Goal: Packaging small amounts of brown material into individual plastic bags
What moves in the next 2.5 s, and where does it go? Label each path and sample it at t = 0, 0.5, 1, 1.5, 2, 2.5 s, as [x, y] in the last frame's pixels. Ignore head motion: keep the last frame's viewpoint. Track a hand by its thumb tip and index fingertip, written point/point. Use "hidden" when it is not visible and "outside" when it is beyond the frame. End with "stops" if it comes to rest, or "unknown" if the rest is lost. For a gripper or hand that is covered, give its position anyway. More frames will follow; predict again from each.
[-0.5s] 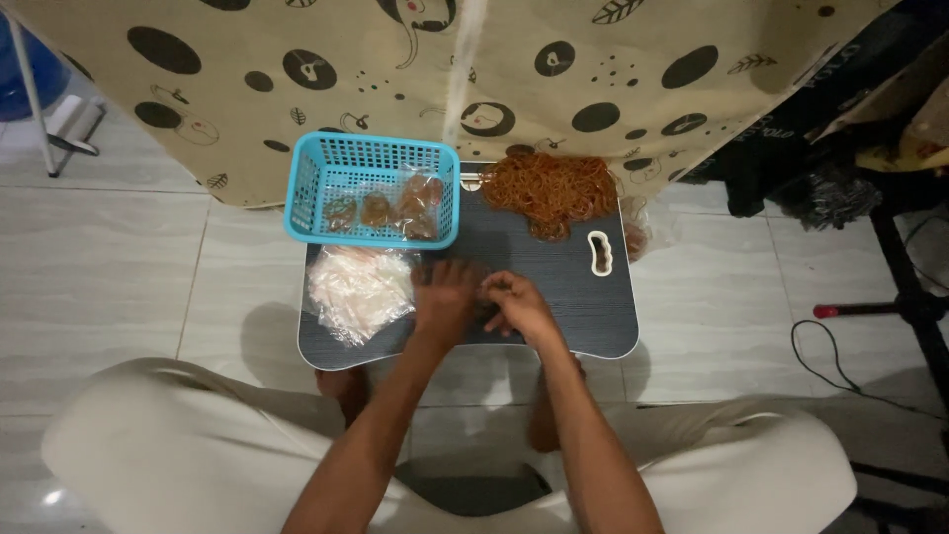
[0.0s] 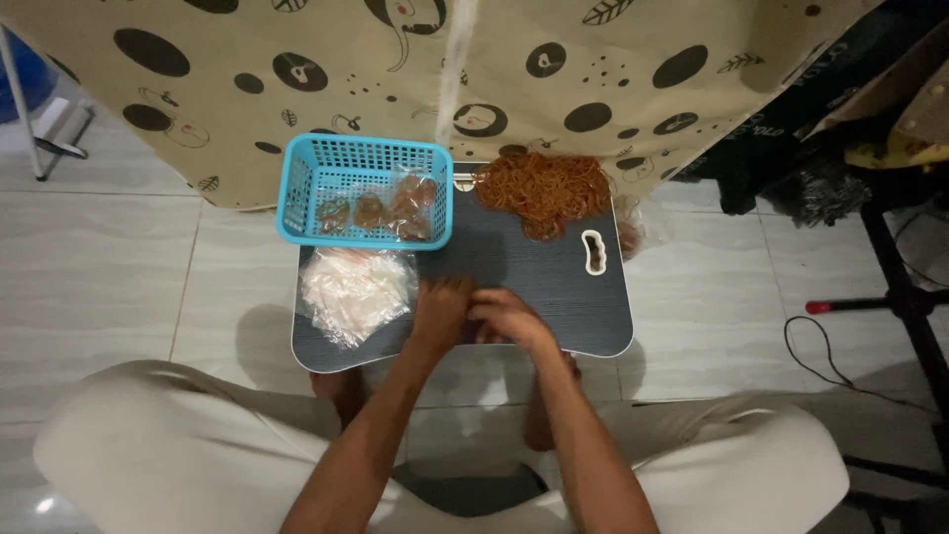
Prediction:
left hand: [467, 304]/[469, 288] [471, 309]/[469, 289] [471, 321]/[471, 298] [466, 307]/[449, 294] [462, 298]/[451, 283] [470, 299]/[458, 291]
right hand: [469, 310]/[469, 294] [468, 308]/[469, 293] [470, 331]/[469, 308] [521, 267]/[519, 261] [544, 204]/[549, 205] [559, 217]/[560, 217]

